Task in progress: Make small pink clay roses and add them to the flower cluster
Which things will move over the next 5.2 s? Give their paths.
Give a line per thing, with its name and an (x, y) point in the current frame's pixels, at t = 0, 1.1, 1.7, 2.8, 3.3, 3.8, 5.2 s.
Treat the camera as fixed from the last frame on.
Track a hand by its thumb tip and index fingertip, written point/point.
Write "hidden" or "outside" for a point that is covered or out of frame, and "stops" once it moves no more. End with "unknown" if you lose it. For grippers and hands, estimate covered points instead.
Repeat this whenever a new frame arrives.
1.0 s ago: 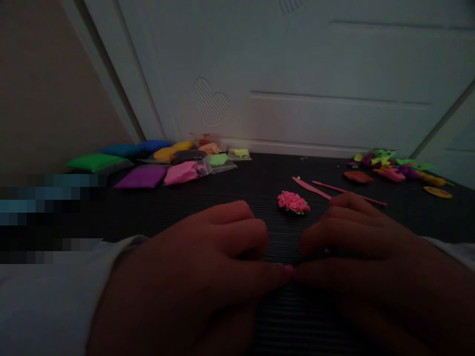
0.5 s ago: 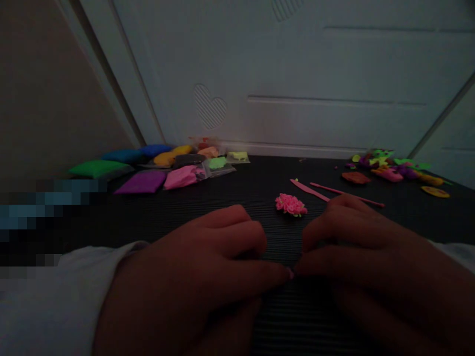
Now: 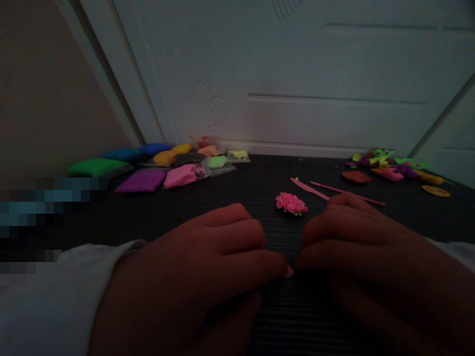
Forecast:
left hand: (258, 290)/(291, 293) (257, 299)/(291, 288) (263, 301)/(284, 298) (258, 299)/(285, 301) (258, 302)/(286, 301) (258, 303)/(283, 304) (259, 302)/(287, 298)
right hand: (332, 265)/(308, 285) (313, 244)/(299, 256) (309, 263)/(293, 280) (332, 266)/(302, 289) (339, 269)/(306, 297) (336, 268)/(299, 290) (333, 264)/(299, 289)

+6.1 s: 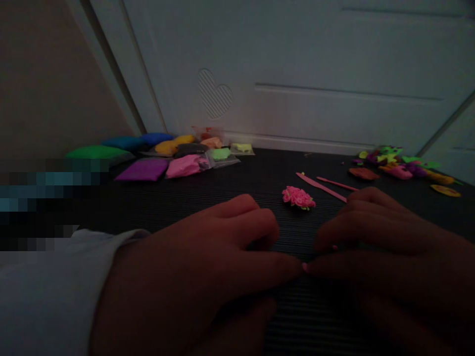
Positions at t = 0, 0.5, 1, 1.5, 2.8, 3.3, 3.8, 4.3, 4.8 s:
left hand: (268, 295)/(291, 295) (267, 297)/(291, 297) (268, 293)/(287, 295) (269, 293)/(292, 293) (267, 297)/(295, 287) (269, 297)/(310, 282) (263, 298)/(309, 289) (262, 298)/(310, 290) (260, 299)/(319, 279)
right hand: (340, 268)/(314, 291) (347, 261)/(318, 295) (348, 260)/(312, 289) (345, 267)/(314, 295) (349, 267)/(309, 285) (348, 264)/(311, 283) (355, 262)/(309, 279) (322, 259)/(311, 284) (357, 251)/(309, 278)

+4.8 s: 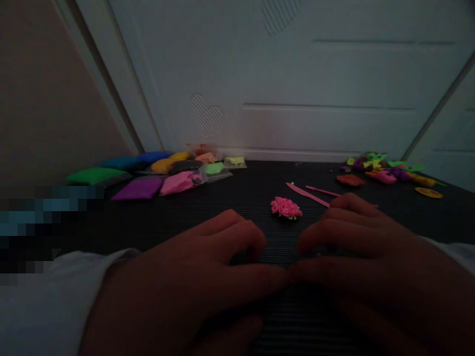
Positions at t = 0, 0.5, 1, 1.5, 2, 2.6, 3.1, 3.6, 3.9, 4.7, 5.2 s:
left hand: (249, 313)/(304, 289) (249, 314)/(298, 288) (253, 310)/(292, 288) (253, 312)/(290, 296) (251, 313)/(302, 288) (252, 315)/(295, 298) (252, 308)/(299, 291) (254, 316)/(292, 293) (255, 306)/(298, 284) (254, 316)/(294, 294) (254, 319)/(296, 300)
right hand: (339, 259)/(296, 289) (334, 256)/(299, 287) (335, 260)/(300, 295) (332, 267)/(297, 299) (337, 268)/(299, 299) (336, 267)/(301, 301) (338, 272)/(295, 299) (340, 268)/(301, 292) (339, 269)/(299, 290) (334, 272)/(305, 304) (336, 274)/(304, 303)

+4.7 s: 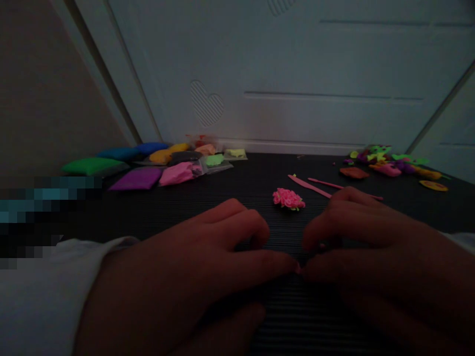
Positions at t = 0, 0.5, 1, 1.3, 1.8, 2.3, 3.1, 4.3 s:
pink clay petal strip: (297, 268) (298, 268) (295, 268) (295, 267) (286, 267) (296, 267) (298, 271) (300, 268)
small pink clay piece: (322, 245) (322, 245) (322, 245) (322, 245) (322, 245) (322, 245) (317, 257) (305, 267)
left hand: (255, 304)/(296, 283) (255, 307)/(297, 289) (254, 303)/(295, 282) (255, 302)/(297, 284) (260, 299)/(287, 276) (255, 298)/(299, 279) (255, 306)/(307, 276) (259, 308)/(303, 290)
right hand: (337, 262)/(306, 292) (339, 263)/(305, 292) (338, 261)/(306, 288) (337, 260)/(311, 288) (337, 262)/(305, 286) (339, 263)/(308, 293) (325, 248)/(313, 262) (311, 269)/(298, 274)

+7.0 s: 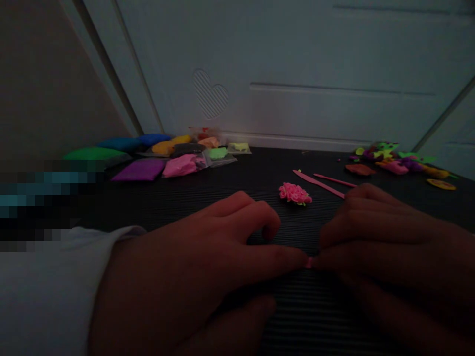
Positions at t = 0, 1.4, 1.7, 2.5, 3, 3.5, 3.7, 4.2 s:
pink clay petal strip: (309, 262) (301, 261) stops
left hand: (268, 301)/(312, 275) (268, 292)/(299, 274) (264, 285)/(287, 272) (266, 283)/(298, 269) (266, 266)/(291, 270) (262, 255)/(281, 269) stops
right hand: (346, 259)/(322, 290) (343, 259)/(324, 287) (340, 260)/(323, 287) (341, 260)/(332, 293) (340, 261)/(324, 288) (343, 253)/(324, 274) (342, 253)/(323, 275) (342, 253)/(327, 277)

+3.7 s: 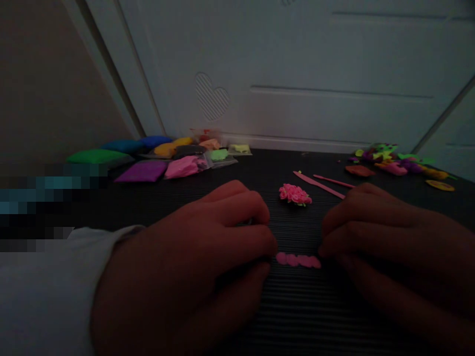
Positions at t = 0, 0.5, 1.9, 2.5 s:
right hand: (341, 253)/(322, 274) (341, 253)/(326, 276) (336, 238)/(324, 251) (329, 253)/(324, 268)

